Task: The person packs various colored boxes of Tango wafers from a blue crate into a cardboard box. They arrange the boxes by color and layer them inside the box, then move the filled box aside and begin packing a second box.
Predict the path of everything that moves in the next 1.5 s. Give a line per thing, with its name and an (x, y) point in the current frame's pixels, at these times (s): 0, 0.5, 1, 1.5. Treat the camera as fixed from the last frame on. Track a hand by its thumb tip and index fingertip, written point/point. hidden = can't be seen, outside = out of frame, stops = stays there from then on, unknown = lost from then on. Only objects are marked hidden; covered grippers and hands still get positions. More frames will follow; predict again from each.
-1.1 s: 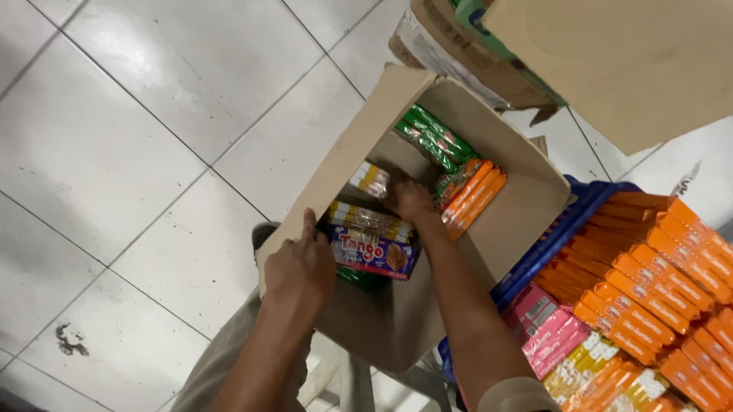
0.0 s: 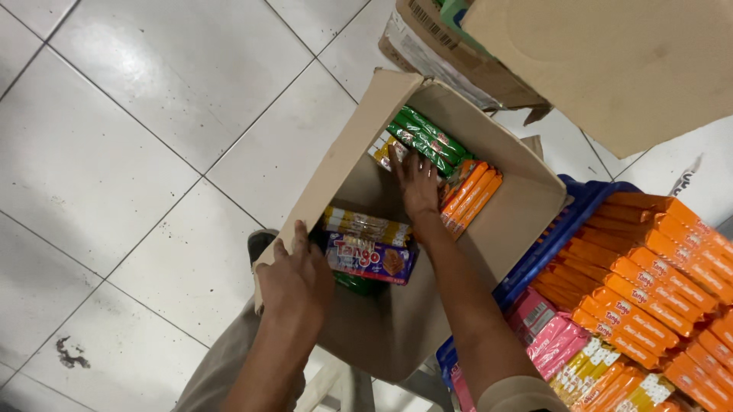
right hand: (411, 185)/(393, 153) (409, 183)/(386, 150) (352, 254)/(360, 236) (357, 292)/(364, 249)

